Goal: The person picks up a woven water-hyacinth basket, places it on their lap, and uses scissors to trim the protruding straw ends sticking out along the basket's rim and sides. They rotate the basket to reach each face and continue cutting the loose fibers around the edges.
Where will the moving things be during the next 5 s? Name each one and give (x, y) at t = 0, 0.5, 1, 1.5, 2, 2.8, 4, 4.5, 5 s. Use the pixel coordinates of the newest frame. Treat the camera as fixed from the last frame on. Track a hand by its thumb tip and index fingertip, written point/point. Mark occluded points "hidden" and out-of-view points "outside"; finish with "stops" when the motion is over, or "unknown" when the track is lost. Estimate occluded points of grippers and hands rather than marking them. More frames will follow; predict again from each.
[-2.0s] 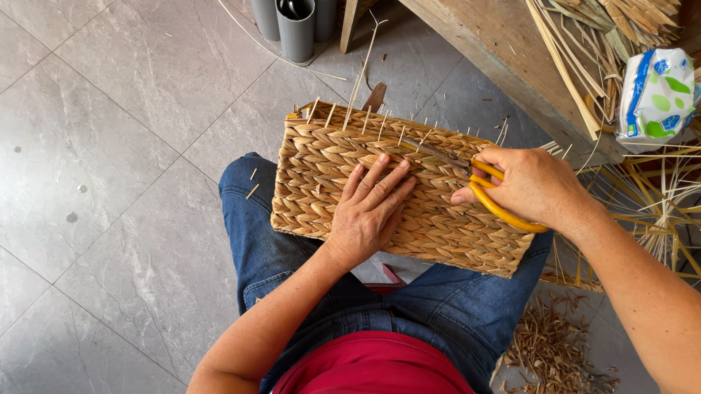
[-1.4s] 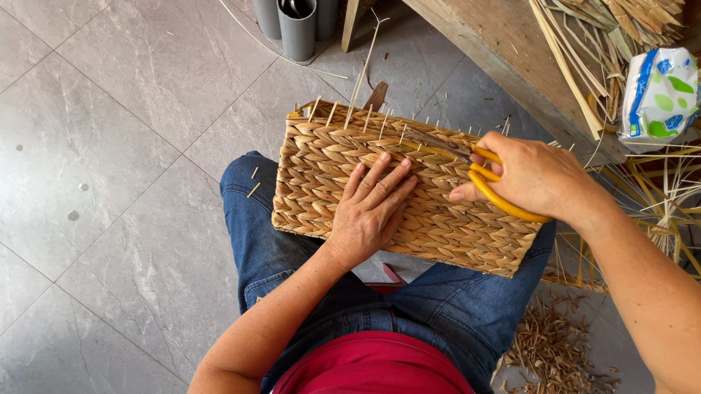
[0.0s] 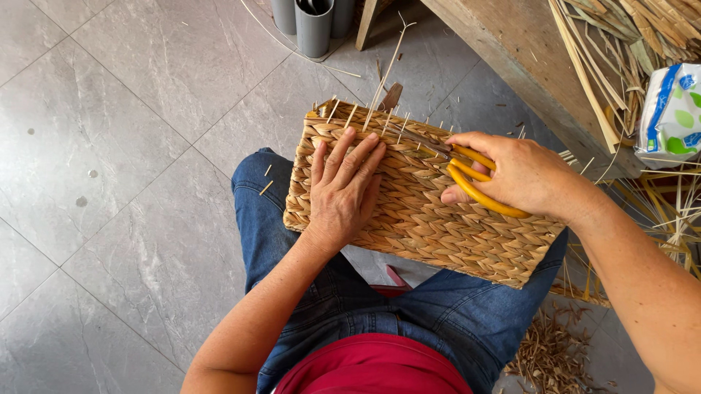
yellow-handled scissors: (455, 162) (449, 162) (447, 161) (452, 160) (418, 145) (449, 147) (410, 127) (393, 128) (400, 128)
right hand: (442, 198)/(452, 142) (440, 204)/(453, 147) (447, 187)/(453, 146) (444, 185)/(455, 146) (410, 180)/(430, 137) (437, 178)/(457, 140) (398, 164)/(422, 120) (385, 157)/(402, 120) (389, 144)/(407, 118)

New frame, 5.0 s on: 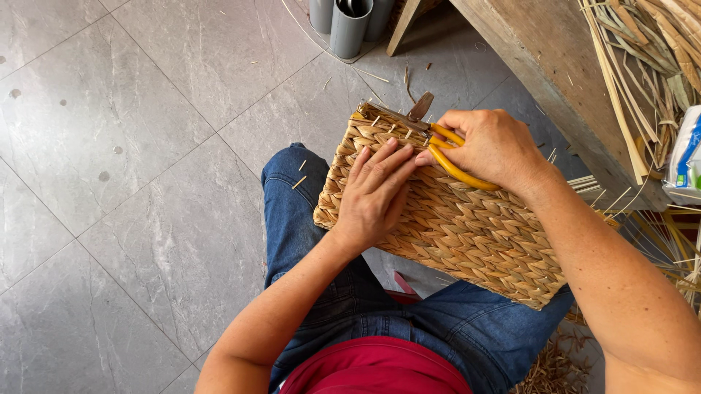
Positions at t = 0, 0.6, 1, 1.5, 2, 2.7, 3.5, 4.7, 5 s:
woven water-hyacinth basket: (455, 202) (456, 203) (456, 203) (456, 203) (454, 203) (452, 203) (444, 207) (439, 202) (426, 198)
yellow-handled scissors: (432, 140) (456, 164) (426, 163) (397, 149) (390, 143) (422, 212) (382, 197) (408, 207) (435, 238)
left hand: (403, 187)/(415, 159) (362, 114)/(366, 114) (350, 105)/(354, 105) (355, 109)/(357, 106) (350, 110)/(352, 105) (365, 124)/(369, 119) (363, 147)/(346, 139) (344, 142)/(350, 131) (340, 134)/(346, 129)
right hand: (419, 155)/(439, 131) (443, 193)/(458, 146) (425, 194)/(441, 145) (393, 174)/(410, 128) (384, 170)/(406, 132) (421, 216)/(432, 193) (387, 217)/(395, 179) (415, 224)/(420, 191) (426, 248)/(450, 226)

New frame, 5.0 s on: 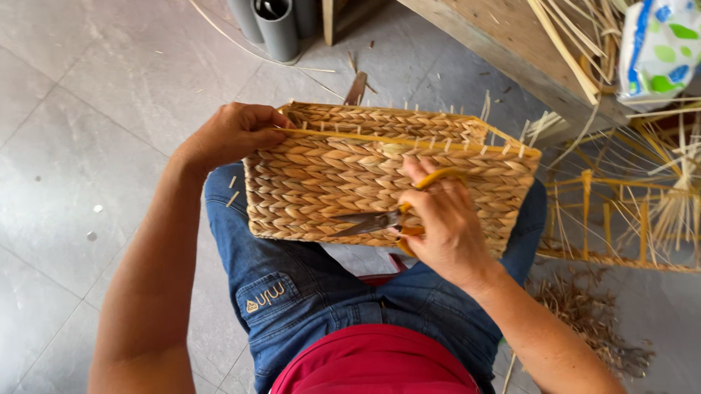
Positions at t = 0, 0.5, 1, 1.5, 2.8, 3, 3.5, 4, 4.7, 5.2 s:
woven water-hyacinth basket: (389, 177) (376, 178) (368, 179) (370, 175) (366, 174) (366, 175) (367, 174) (378, 169) (356, 167) (410, 185)
yellow-handled scissors: (399, 217) (449, 208) (437, 194) (476, 208) (457, 200) (456, 187) (501, 229) (491, 227) (497, 231) (562, 207)
left hand: (284, 138)/(291, 131) (411, 150)/(406, 140) (415, 149)/(391, 149) (419, 154)/(417, 132) (419, 149)/(420, 138) (429, 132)/(418, 135) (431, 124)/(434, 123) (356, 65)/(361, 58) (509, 135)/(479, 134) (444, 96)/(401, 133)
right hand: (396, 228)/(406, 201) (436, 215)/(459, 190) (420, 217)/(445, 175) (451, 221)/(486, 192) (455, 219)/(468, 182) (450, 212)/(468, 172) (476, 218)/(502, 207) (472, 213)/(503, 201) (478, 218)/(500, 209) (554, 205)/(546, 192)

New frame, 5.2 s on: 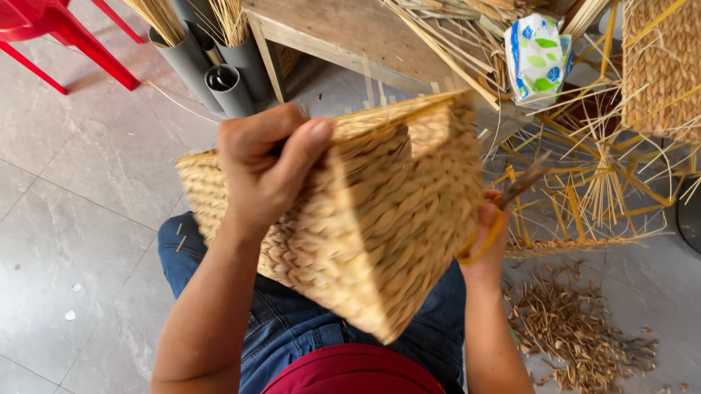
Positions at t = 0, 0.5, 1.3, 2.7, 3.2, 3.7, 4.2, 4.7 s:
woven water-hyacinth basket: (345, 208) (352, 217) (337, 220) (348, 210) (349, 212) (347, 217) (334, 221) (327, 223)
yellow-handled scissors: (498, 207) (462, 274) (400, 223) (327, 268) (309, 258) (390, 282) (478, 244) (499, 232)
left hand: (323, 125)/(306, 161) (231, 190)/(259, 211) (300, 200)/(298, 190) (291, 222)/(287, 212) (292, 219)/(290, 209) (283, 214)/(283, 211) (378, 215)/(366, 208) (171, 115)/(170, 111)
right hand: (489, 206)/(483, 196) (443, 270)/(456, 243) (389, 268)/(396, 192) (339, 278)/(307, 251) (327, 265)/(290, 239) (375, 303)/(371, 264) (467, 270)/(475, 223) (484, 265)/(486, 208)

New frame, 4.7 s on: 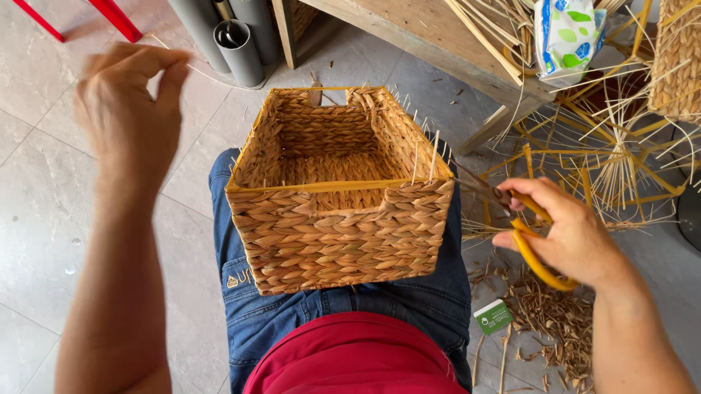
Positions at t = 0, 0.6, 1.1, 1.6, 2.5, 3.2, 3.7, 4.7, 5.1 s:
woven water-hyacinth basket: (340, 192) (345, 193) (344, 194) (344, 191) (343, 191) (347, 182) (338, 181) (350, 179) (358, 172)
yellow-handled scissors: (513, 211) (495, 193) (494, 199) (496, 231) (435, 226) (458, 229) (468, 228) (514, 202) (510, 213)
left hand: (184, 63)/(183, 58) (444, 160)/(431, 154) (441, 153)/(430, 149) (315, 92)/(299, 37) (414, 187)/(397, 184) (416, 172)/(405, 163) (417, 162)/(403, 158) (170, 68)/(198, 109) (216, 70)/(234, 100)
right hand: (495, 244)/(501, 186) (478, 231)/(473, 170) (480, 237)/(480, 177) (465, 257)/(481, 213) (440, 250)/(424, 209) (426, 244)/(450, 211) (450, 227)/(454, 215) (497, 199)/(511, 185) (487, 217)/(506, 201)

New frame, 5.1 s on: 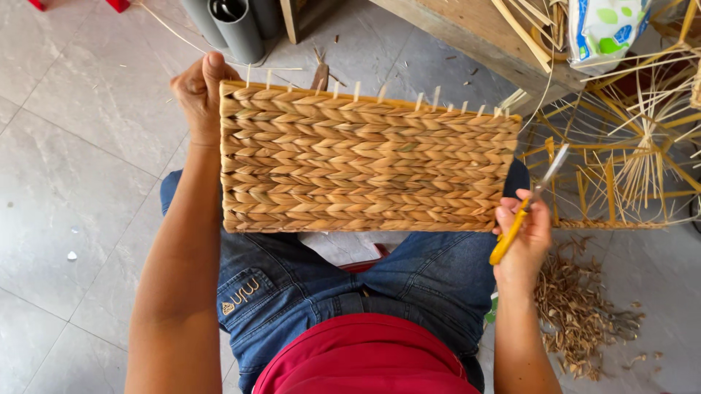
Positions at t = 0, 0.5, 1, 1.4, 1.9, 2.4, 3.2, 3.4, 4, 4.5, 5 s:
woven water-hyacinth basket: (367, 161) (348, 180) (342, 175) (341, 177) (345, 174) (345, 175) (350, 177) (351, 178) (357, 176) stops
yellow-handled scissors: (526, 206) (492, 225) (488, 225) (495, 223) (497, 197) (463, 160) (463, 152) (464, 154) (434, 140) (425, 138) (433, 139)
left hand: (213, 49)/(233, 80) (193, 116)/(213, 122) (199, 117)/(193, 95) (384, 259)/(389, 220) (382, 246)/(393, 224) (385, 206)/(395, 174) unknown
right hand: (501, 209)/(522, 194) (473, 234)/(487, 218) (469, 234)/(484, 214) (475, 234)/(490, 210) (482, 224)/(501, 180) (450, 181)/(462, 136) (449, 179)/(469, 140) (453, 177)/(468, 143) (421, 178)/(443, 128) (410, 170)/(435, 131) (421, 166)/(444, 136)

